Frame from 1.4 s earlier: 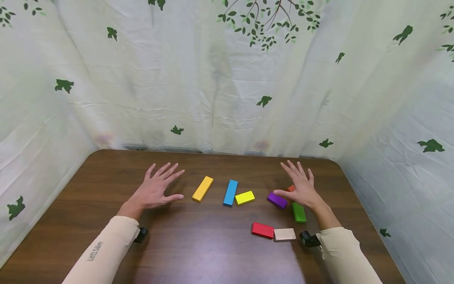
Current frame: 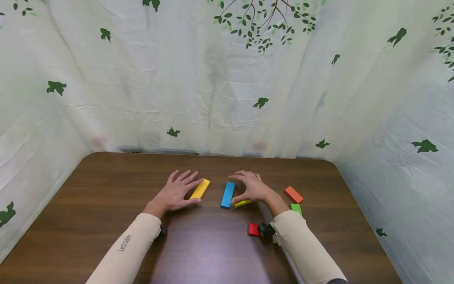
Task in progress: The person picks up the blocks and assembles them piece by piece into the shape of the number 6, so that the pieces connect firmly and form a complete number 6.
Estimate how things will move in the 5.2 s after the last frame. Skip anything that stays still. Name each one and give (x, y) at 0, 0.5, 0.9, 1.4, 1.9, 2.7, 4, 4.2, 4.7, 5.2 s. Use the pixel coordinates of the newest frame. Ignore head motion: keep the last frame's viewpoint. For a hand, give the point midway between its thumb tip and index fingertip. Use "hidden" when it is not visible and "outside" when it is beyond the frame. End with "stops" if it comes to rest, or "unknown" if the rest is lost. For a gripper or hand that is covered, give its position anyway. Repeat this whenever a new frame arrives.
long blue block: (228, 195) (228, 195) (228, 196) (227, 196) (227, 195) (226, 192) (223, 178) (222, 177) (218, 174) (214, 173)
right hand: (223, 189) (221, 190) (222, 190) (221, 192) (221, 192) (222, 188) (219, 177) (218, 175) (214, 173) (212, 172)

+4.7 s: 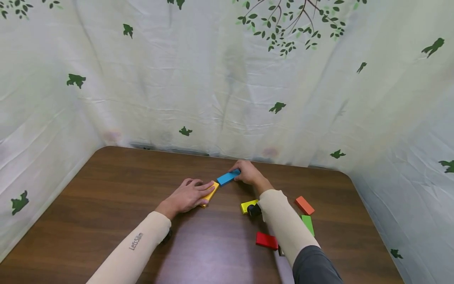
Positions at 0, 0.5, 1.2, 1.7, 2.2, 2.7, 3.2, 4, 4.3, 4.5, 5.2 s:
short bright yellow block: (249, 206) (249, 206) (249, 206) (249, 206) (249, 206) (252, 206) (251, 207) (240, 211) (234, 211) (231, 213) (218, 214)
right hand: (225, 175) (222, 174) (221, 173) (227, 174) (237, 190) (246, 207) (246, 206) (236, 210) (230, 212) (226, 213) (214, 215)

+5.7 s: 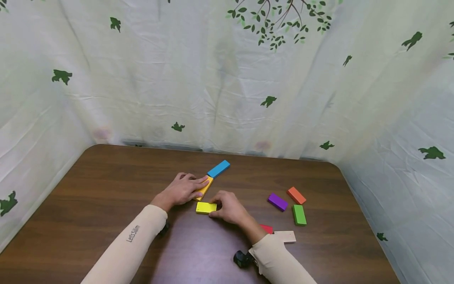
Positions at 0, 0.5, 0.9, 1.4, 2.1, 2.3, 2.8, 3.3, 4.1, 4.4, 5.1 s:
red block: (267, 229) (267, 229) (267, 229) (267, 229) (267, 229) (267, 229) (264, 230) (256, 226) (238, 219) (234, 217) (227, 214)
right hand: (203, 210) (201, 209) (201, 208) (202, 207) (244, 220) (251, 226) (258, 231) (251, 228) (233, 222) (228, 220) (221, 217)

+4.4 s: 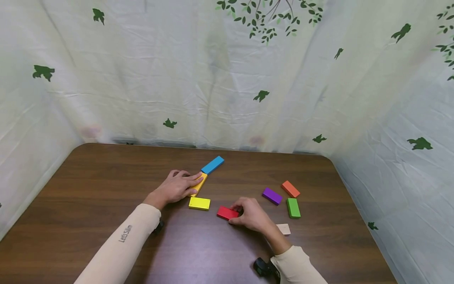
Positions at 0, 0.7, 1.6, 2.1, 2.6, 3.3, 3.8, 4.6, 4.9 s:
red block: (228, 214) (222, 210) stops
pale natural wood block: (282, 229) (282, 229) (282, 229) (282, 229) (282, 229) (282, 229) (278, 229) (259, 228) (251, 227)
right hand: (223, 216) (216, 213) (214, 212) (213, 212) (222, 211) (266, 228) (271, 230) (253, 230) (245, 231)

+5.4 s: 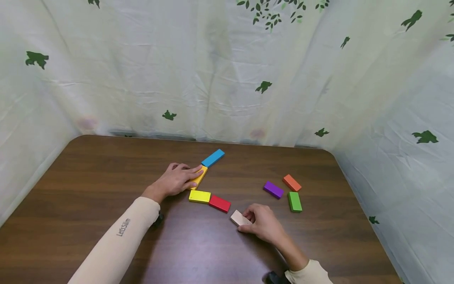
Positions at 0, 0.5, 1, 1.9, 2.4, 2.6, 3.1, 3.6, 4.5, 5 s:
pale natural wood block: (241, 220) (236, 219) (234, 219) (237, 219) (237, 219) (237, 220) (234, 220) stops
right hand: (234, 224) (229, 223) (227, 224) (228, 219) (226, 219) (230, 222) (228, 223) (226, 224) (225, 222) (236, 213)

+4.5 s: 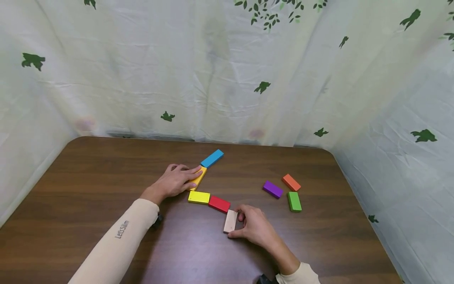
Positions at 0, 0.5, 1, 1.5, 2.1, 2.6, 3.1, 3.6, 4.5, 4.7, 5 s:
purple block: (273, 189) (273, 189) (273, 189) (273, 190) (271, 190) (271, 192) (262, 195) (240, 205) (212, 231) (212, 234) (212, 237)
right hand: (224, 223) (235, 214) (266, 192) (268, 191) (264, 191) (264, 194) (253, 196) (233, 207) (206, 231) (206, 235) (206, 238)

